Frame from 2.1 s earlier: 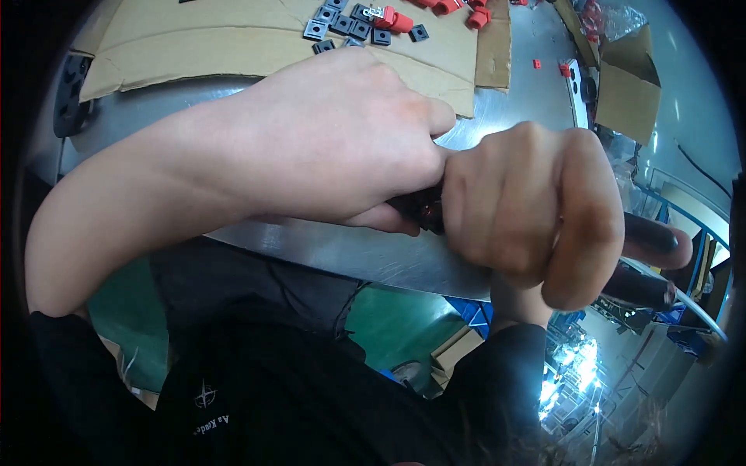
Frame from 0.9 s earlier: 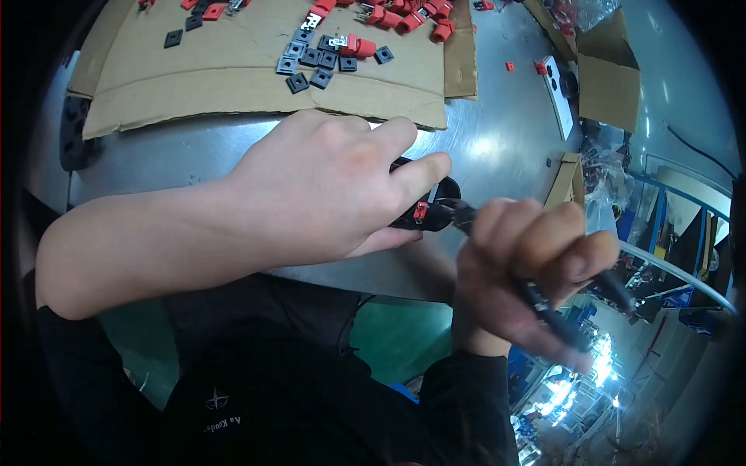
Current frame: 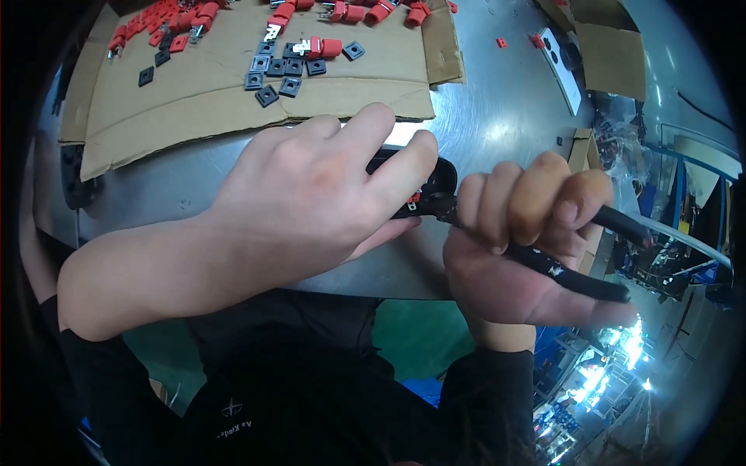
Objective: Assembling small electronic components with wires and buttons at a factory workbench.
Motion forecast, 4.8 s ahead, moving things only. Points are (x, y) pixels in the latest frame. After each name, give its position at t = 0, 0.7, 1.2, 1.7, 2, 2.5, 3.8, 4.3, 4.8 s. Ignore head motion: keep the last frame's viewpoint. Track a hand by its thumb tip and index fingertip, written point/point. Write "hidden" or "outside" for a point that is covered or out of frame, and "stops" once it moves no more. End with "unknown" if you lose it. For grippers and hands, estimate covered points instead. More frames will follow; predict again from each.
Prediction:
black oval fan housing: (402, 190) (388, 191) (390, 201) (389, 193) (400, 201) (423, 191) (417, 206) (408, 205) (399, 204)
black-handled cutting pliers: (530, 235) (550, 249) (537, 240) (539, 211) (544, 226) (529, 277) (496, 263) (497, 206) (538, 229)
left hand: (373, 222)/(420, 147) (393, 224)/(413, 147) (374, 227)/(413, 152) (397, 222)/(398, 144) (395, 224)/(405, 148) (378, 231)/(403, 151) (385, 213)/(378, 164) (379, 206)/(382, 159) (387, 227)/(394, 153)
right hand: (643, 333)/(572, 214) (639, 366)/(613, 237) (653, 339)/(582, 210) (658, 296)/(572, 173) (670, 310)/(600, 167) (592, 432)/(546, 243) (596, 366)/(483, 182) (648, 369)/(427, 123) (643, 335)/(607, 195)

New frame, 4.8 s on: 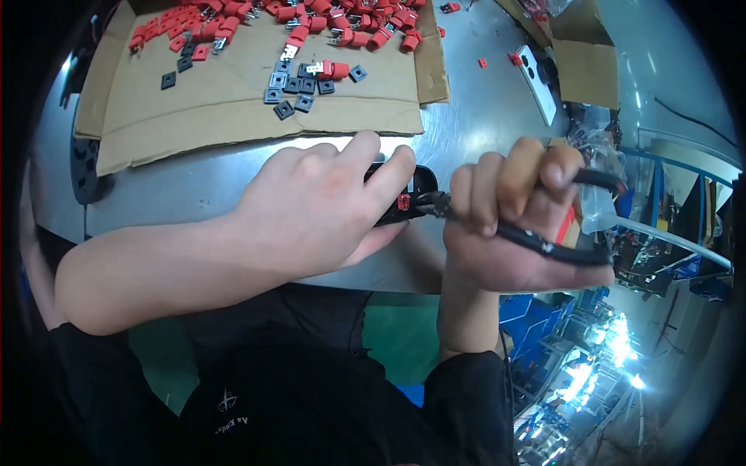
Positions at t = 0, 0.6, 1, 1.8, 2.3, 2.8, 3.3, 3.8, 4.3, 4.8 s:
black-handled cutting pliers: (513, 216) (508, 199) (526, 149) (492, 127) stops
black oval fan housing: hidden hidden hidden (235, 51) (219, 228) (318, 280) (315, 278) (319, 294) (326, 298) (337, 284)
red socket connector with metal pins: hidden hidden hidden hidden (315, 237) (323, 309) (324, 305) (338, 336) (371, 321) (329, 310)
right hand: (615, 299)/(564, 181) (623, 265)/(552, 139) (584, 176)/(548, 111) (396, 52)/(408, 35) (332, 246)/(340, 230) (329, 318)/(337, 303) (325, 313)/(337, 298) (333, 328)/(340, 329) (360, 325)/(369, 312) (339, 313)/(344, 317)

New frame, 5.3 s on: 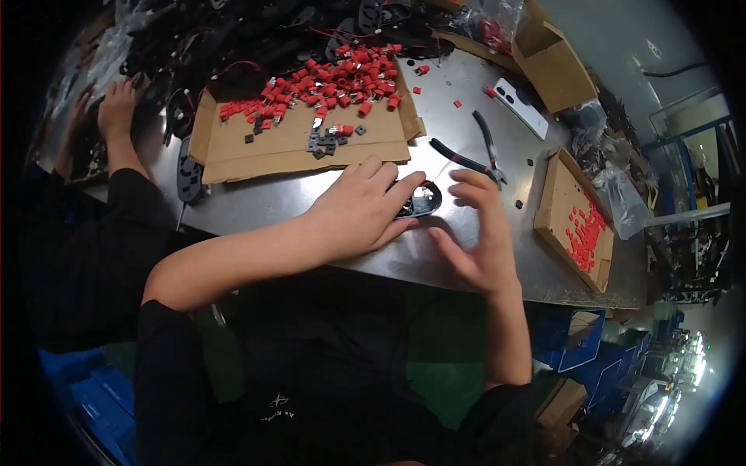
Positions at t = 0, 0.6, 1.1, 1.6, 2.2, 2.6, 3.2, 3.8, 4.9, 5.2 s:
black oval fan housing: (410, 200) (394, 207) (404, 211) (409, 209) (418, 210) (411, 213) (413, 225) (396, 220) (408, 215) (416, 211)
red socket connector with metal pins: (359, 245) (373, 192) (381, 196) hidden hidden hidden (396, 213) hidden hidden hidden
small red square plate: hidden hidden hidden hidden hidden hidden (437, 175) (405, 210) (400, 205) (399, 203)
left hand: (404, 222)/(418, 177) (386, 212)/(397, 161) (379, 185)/(381, 172) (403, 233)/(409, 190) (411, 232)/(424, 189) (407, 237)/(415, 197) (402, 250)/(414, 205) (405, 239)/(395, 191) (399, 239)/(389, 194) (411, 238)/(391, 193)
right hand: (433, 233)/(454, 193) (412, 242)/(405, 200) (418, 248)/(412, 207) (438, 176)/(427, 143) (284, 125)/(286, 117) (438, 137)/(440, 130) (444, 188)/(445, 176) (415, 219)/(410, 201) (422, 223)/(410, 202) (472, 159)/(491, 115)

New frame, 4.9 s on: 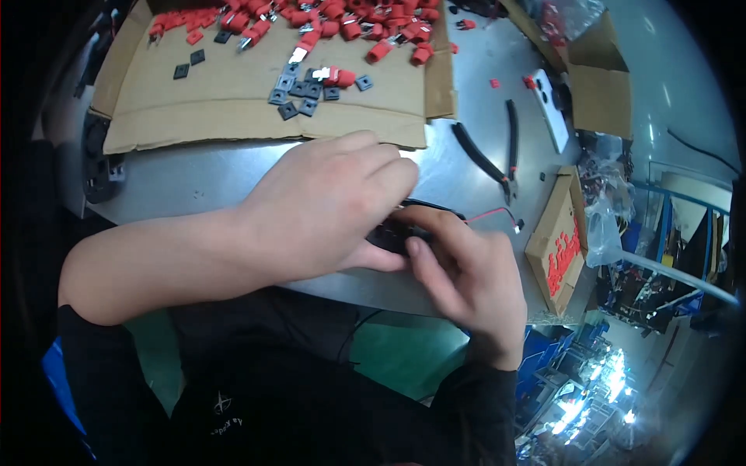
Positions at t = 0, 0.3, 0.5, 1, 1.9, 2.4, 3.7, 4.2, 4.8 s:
black-handled cutting pliers: (497, 157) (497, 157) (501, 137) (495, 258) (517, 234) (514, 226) (500, 286) (494, 305) (491, 330)
black oval fan housing: (406, 231) (418, 230) (416, 224) (418, 224) (417, 233) (414, 244) (413, 237) (406, 239) (398, 238)
left hand: (384, 256)/(388, 197) (402, 261)/(390, 194) (401, 255)/(386, 186) (409, 249)/(393, 189) (398, 245)/(408, 186) (390, 265)/(407, 206) (394, 257)/(392, 196) (381, 250)/(397, 200) (390, 253)/(406, 208)
right hand: (421, 245)/(412, 212) (492, 160)/(533, 117) (499, 143)/(528, 109) (598, 356)/(571, 156) (626, 285)/(523, 230) (636, 261)/(512, 274) (578, 414)/(525, 262) (537, 430)/(495, 271) (580, 373)/(470, 314)

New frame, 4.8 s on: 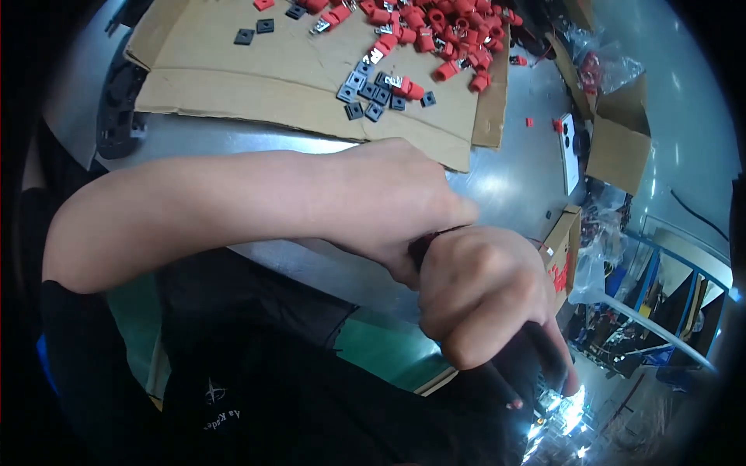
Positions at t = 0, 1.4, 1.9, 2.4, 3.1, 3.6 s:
black-handled cutting pliers: (513, 349) (536, 236) (540, 297) (531, 310) (535, 319) (540, 325)
black oval fan housing: (422, 248) (438, 223) (440, 246) (447, 252) (429, 251) (431, 253)
small red square plate: hidden (453, 234) (447, 249) (448, 253) stops
left hand: (412, 262)/(436, 222) (426, 245)/(477, 205) (419, 259)/(477, 223) (417, 261)/(476, 222) (416, 269)/(464, 223) (414, 267)/(466, 223)
right hand: (575, 392)/(491, 332) (513, 255)/(525, 216) (568, 394)/(574, 285) (560, 396)/(548, 319) (556, 412)/(567, 329) (562, 411)/(565, 324)

